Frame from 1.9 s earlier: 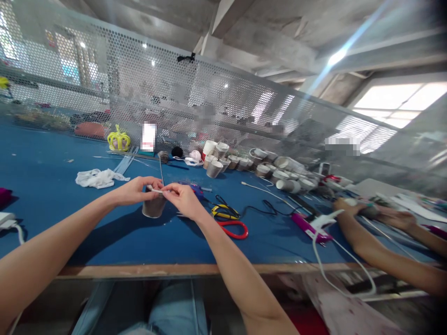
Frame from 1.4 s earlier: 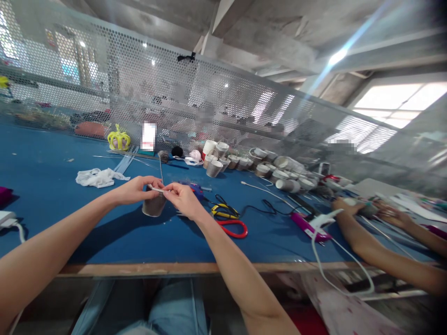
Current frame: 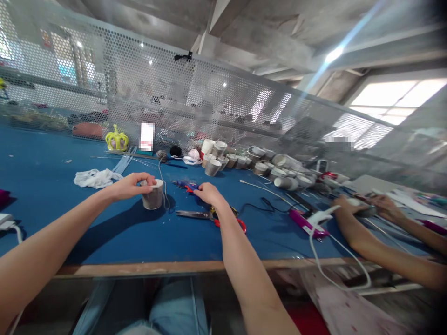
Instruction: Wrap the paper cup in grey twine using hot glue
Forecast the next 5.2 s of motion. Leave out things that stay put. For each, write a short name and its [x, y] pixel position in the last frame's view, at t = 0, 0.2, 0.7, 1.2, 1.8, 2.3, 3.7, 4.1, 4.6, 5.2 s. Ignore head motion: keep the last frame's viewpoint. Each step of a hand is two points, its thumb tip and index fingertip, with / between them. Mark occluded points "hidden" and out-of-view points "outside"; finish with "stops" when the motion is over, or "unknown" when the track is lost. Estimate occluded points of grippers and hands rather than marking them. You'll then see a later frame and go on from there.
blue hot glue gun: [190, 187] [190, 187] [189, 175] [181, 181] [179, 183] [181, 181] [182, 181] [182, 181] [183, 179] [178, 183]
right hand: [194, 191]/[200, 192] [191, 193]/[196, 194] [180, 184]/[179, 186] [176, 188]/[179, 198] [174, 190]/[178, 200] [176, 189]/[179, 198] [176, 189]/[178, 198] [176, 189]/[178, 197] [177, 187]/[179, 196] [172, 191]/[175, 199]

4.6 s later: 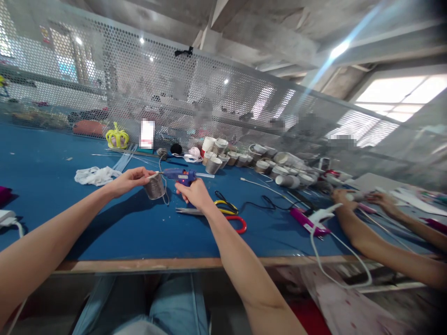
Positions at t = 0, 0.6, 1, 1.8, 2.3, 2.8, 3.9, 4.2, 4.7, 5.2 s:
twine-wrapped paper cup: [155, 186] [155, 187] [155, 187] [155, 187] [155, 187] [155, 187] [156, 190] [155, 194] [157, 198] [156, 201]
blue hot glue gun: [183, 177] [178, 180] [183, 176] [184, 177] [184, 177] [185, 177] [200, 186] stops
grey twine strand: [166, 186] [166, 186] [166, 186] [166, 186] [166, 186] [166, 186] [166, 186] [162, 176] [163, 180] [162, 180]
left hand: [151, 179]/[147, 181] [152, 179]/[147, 181] [151, 179]/[147, 181] [152, 180]/[147, 181] [152, 179]/[146, 181] [152, 180]/[147, 182] [153, 181]/[149, 184] [155, 185]/[152, 187] [157, 189]/[155, 192] [155, 191]/[153, 193]
right hand: [177, 184]/[179, 193] [172, 189]/[176, 197] [177, 184]/[179, 193] [177, 184]/[179, 192] [177, 184]/[180, 193] [179, 184]/[181, 191] [177, 180]/[183, 183] [160, 192]/[165, 193] [170, 186]/[174, 188] [168, 189]/[164, 188]

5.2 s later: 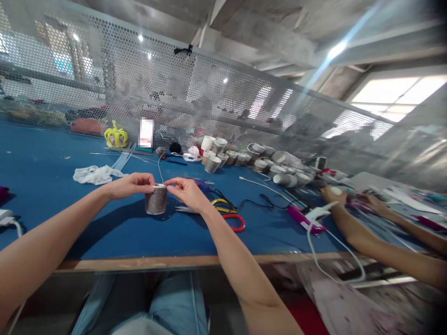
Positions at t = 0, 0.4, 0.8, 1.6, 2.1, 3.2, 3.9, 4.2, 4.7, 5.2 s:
twine-wrapped paper cup: [156, 200] [156, 200] [154, 201] [151, 202] [157, 191] [154, 190] stops
blue hot glue gun: [202, 187] [202, 187] [202, 187] [202, 187] [202, 187] [190, 169] [175, 179] stops
grey twine strand: [162, 179] [162, 177] [161, 176] [162, 176] [170, 181] [170, 187] stops
left hand: [155, 189]/[153, 191] [153, 192]/[154, 190] [162, 193]/[158, 195] [159, 190]/[156, 193] [157, 182]/[153, 185] [151, 183]/[149, 185] [150, 179]/[145, 181] stops
right hand: [168, 188]/[164, 186] [167, 187]/[164, 188] [164, 187]/[162, 189] [161, 189]/[161, 191] [169, 196]/[170, 199] [184, 181]/[185, 178] [174, 187]/[178, 196] stops

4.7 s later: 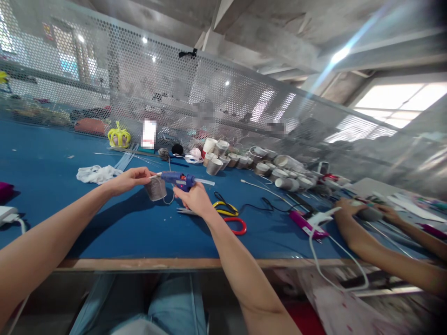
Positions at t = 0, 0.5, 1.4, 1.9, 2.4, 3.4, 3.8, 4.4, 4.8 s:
blue hot glue gun: [180, 180] [180, 180] [182, 180] [184, 180] [184, 179] [185, 178] [200, 172] [200, 182] [202, 185]
grey twine strand: [172, 190] [172, 190] [172, 190] [172, 190] [172, 190] [172, 190] [172, 190] [172, 190] [173, 174]
right hand: [175, 189]/[178, 198] [175, 189]/[178, 198] [176, 189]/[179, 197] [177, 188]/[179, 195] [177, 188]/[179, 195] [178, 187]/[181, 194] [192, 178]/[195, 181] [196, 182]/[199, 189] [157, 194]/[165, 192]

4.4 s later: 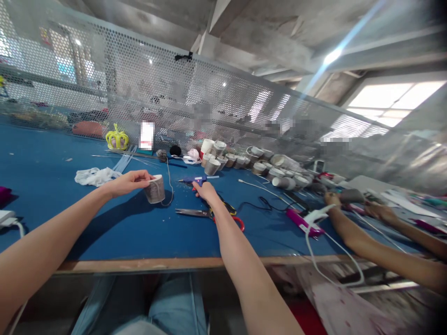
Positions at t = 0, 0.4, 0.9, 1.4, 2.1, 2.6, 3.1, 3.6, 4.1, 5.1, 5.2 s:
twine-wrapped paper cup: [154, 190] [155, 191] [157, 195] [157, 201] [156, 201] [154, 202] [152, 202] [151, 203] [154, 195] stops
blue hot glue gun: [198, 182] [199, 185] [199, 185] [199, 185] [199, 185] [199, 185] [199, 185] [199, 185] [199, 185] [197, 182] [199, 168]
grey twine strand: [171, 185] [170, 175] [170, 176] [171, 179] [171, 177] [171, 176] [171, 177] [171, 176] [170, 177] [170, 189] [170, 189]
left hand: [150, 183]/[146, 186] [153, 185]/[149, 188] [155, 187]/[152, 191] [153, 191]/[152, 195] [152, 190]/[150, 194] [156, 195]/[155, 194] [155, 193]/[153, 195] [159, 193]/[157, 194] [157, 188]/[154, 188] [155, 190]/[153, 192] [154, 190]/[152, 192]
right hand: [194, 183]/[197, 190] [155, 195]/[163, 193] [166, 188]/[169, 188] [170, 188]/[171, 190] [168, 188]/[162, 189] [167, 188]/[160, 189] [166, 189]/[161, 189] [164, 190]/[160, 191] [168, 187]/[166, 185] [200, 186]/[199, 187] [201, 180]/[199, 179]

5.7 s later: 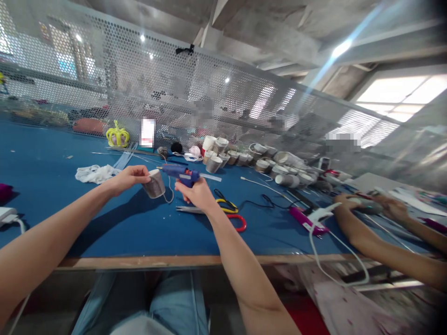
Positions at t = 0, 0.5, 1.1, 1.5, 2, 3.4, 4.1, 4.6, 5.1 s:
blue hot glue gun: [182, 174] [176, 178] [178, 177] [180, 176] [181, 177] [179, 178] [183, 176] [199, 168] hidden
right hand: [177, 184]/[178, 190] [172, 188]/[176, 196] [173, 186]/[178, 195] [176, 185]/[179, 194] [176, 186]/[179, 194] [174, 188]/[178, 197] [179, 185]/[182, 193] [192, 174]/[193, 177] unknown

